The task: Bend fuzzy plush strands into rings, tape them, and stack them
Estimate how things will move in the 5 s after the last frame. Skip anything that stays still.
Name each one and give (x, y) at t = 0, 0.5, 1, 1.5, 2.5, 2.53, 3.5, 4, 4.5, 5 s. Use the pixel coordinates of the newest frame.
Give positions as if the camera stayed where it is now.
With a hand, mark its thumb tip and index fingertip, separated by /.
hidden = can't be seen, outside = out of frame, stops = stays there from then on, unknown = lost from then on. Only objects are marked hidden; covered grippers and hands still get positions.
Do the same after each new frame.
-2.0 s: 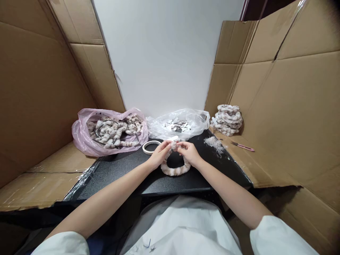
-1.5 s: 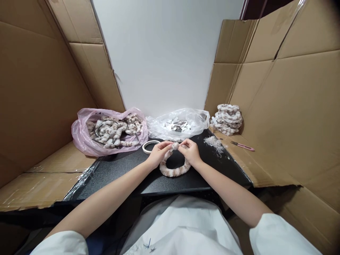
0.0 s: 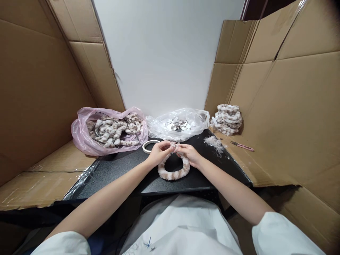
left hand: (175, 148)/(176, 145) (174, 146)/(176, 146) (168, 142)/(166, 144) (172, 146)/(173, 146) (171, 142)/(174, 148) (171, 142)/(173, 148) (172, 145)/(173, 148) (173, 148)/(173, 150) (174, 150)/(172, 152) (174, 150)/(171, 151)
right hand: (175, 149)/(174, 148) (174, 147)/(178, 147) (174, 147)/(177, 150) (173, 146)/(175, 150) (178, 141)/(179, 143) (178, 141)/(179, 143) (179, 141)/(181, 142) (176, 146)/(178, 148) stops

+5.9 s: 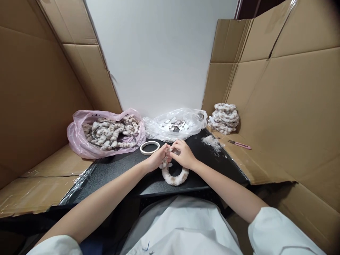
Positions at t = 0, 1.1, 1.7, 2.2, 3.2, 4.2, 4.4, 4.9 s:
white and brown fuzzy plush ring: (175, 169) (176, 165) (173, 178) (159, 148) (160, 140) (163, 141) stops
white tape roll: (150, 147) (150, 147) (151, 148) (165, 142) (167, 140) (169, 141) stops
left hand: (170, 145)/(170, 151) (174, 153)/(173, 151) (175, 157)/(176, 154) (152, 138)/(155, 138) (165, 147)/(166, 140) (166, 149)/(166, 142) stops
right hand: (170, 153)/(169, 153) (174, 146)/(171, 147) (157, 150)/(156, 151) (172, 138)/(170, 142) (166, 144)/(168, 144) (166, 146)/(170, 140) (166, 147)/(170, 143) (167, 147)/(171, 140)

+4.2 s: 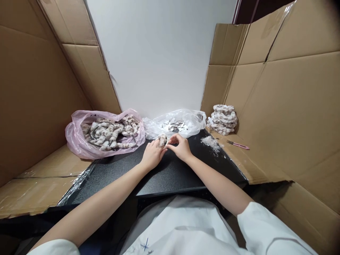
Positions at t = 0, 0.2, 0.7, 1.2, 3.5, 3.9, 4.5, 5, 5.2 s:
white and brown fuzzy plush ring: (162, 141) (162, 142) (162, 141) (162, 143) (165, 147) (156, 143) (144, 137) (166, 144) (173, 146)
white tape roll: (169, 141) (169, 142) (169, 142) (169, 146) (174, 155) (188, 170) (157, 161) (127, 152) (127, 152)
left hand: (166, 149)/(166, 142) (166, 151)/(166, 143) (165, 150)/(166, 144) (167, 151)/(165, 154) (168, 153)/(161, 160) unknown
right hand: (166, 146)/(170, 141) (166, 147)/(170, 143) (166, 147)/(171, 140) (168, 150)/(168, 144) (169, 155)/(175, 155) (177, 157)/(179, 160) (186, 131)/(190, 119) (184, 130)/(189, 118) (179, 137)/(186, 119)

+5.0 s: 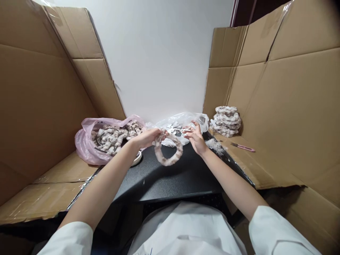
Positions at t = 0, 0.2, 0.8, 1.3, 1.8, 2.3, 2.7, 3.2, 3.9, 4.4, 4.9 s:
white and brown fuzzy plush ring: (168, 149) (175, 150) (179, 158) (179, 158) (178, 158) (178, 157) (176, 157) (181, 155) (183, 154) (177, 155) (175, 156)
left hand: (163, 132)/(167, 134) (171, 137)/(174, 139) (178, 144)/(180, 150) (178, 147)/(179, 146) (178, 146)/(174, 144) (178, 146)/(177, 146) (178, 146)/(176, 146) (181, 151)/(181, 154) (182, 153)/(181, 155) (182, 152)/(180, 155) (182, 152)/(177, 148)
right hand: (186, 134)/(190, 122) (181, 141)/(188, 123) (176, 144)/(185, 125) (177, 142)/(186, 126) (179, 146)/(183, 151) (177, 146)/(183, 151) (177, 148)/(182, 152) (179, 145)/(179, 150) (179, 148)/(182, 140) stops

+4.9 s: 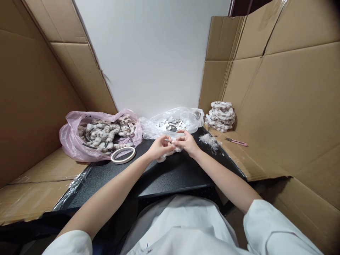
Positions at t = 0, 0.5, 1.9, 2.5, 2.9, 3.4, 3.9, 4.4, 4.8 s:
white and brown fuzzy plush ring: (170, 151) (166, 152) (178, 149) (179, 148) (180, 148) (181, 149) (181, 149) (179, 148) (177, 147)
left hand: (177, 147)/(172, 143) (175, 143)/(170, 150) (173, 148)/(173, 148) (175, 147)/(177, 146) (177, 147)/(176, 147) (180, 149)/(176, 151) (179, 150)/(176, 151) (179, 149)/(176, 150) (176, 146)/(170, 146)
right hand: (172, 142)/(177, 134) (173, 145)/(176, 135) (173, 144)/(174, 144) (176, 145)/(177, 140) (176, 143)/(180, 136) (175, 140)/(182, 133) (179, 142)/(178, 140) (175, 143)/(178, 135) (174, 144)/(177, 137)

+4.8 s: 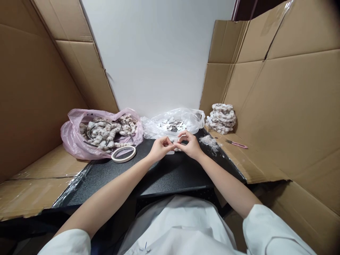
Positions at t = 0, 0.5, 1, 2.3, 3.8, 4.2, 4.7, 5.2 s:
white and brown fuzzy plush ring: (177, 147) (174, 145) (172, 146) (180, 150) (172, 149) (168, 150) (173, 152) (170, 157)
left hand: (177, 146)/(171, 147) (174, 146)/(171, 152) (171, 145)/(167, 150) (178, 151)/(181, 150) (176, 145)/(170, 146) (170, 138)/(170, 144) (167, 143)/(166, 150) (172, 145)/(164, 151)
right hand: (175, 144)/(178, 138) (174, 146)/(176, 141) (175, 147)/(175, 145) (177, 146)/(179, 141) (177, 148)/(172, 145) (176, 149)/(173, 146) (179, 143)/(181, 138) (175, 143)/(177, 142)

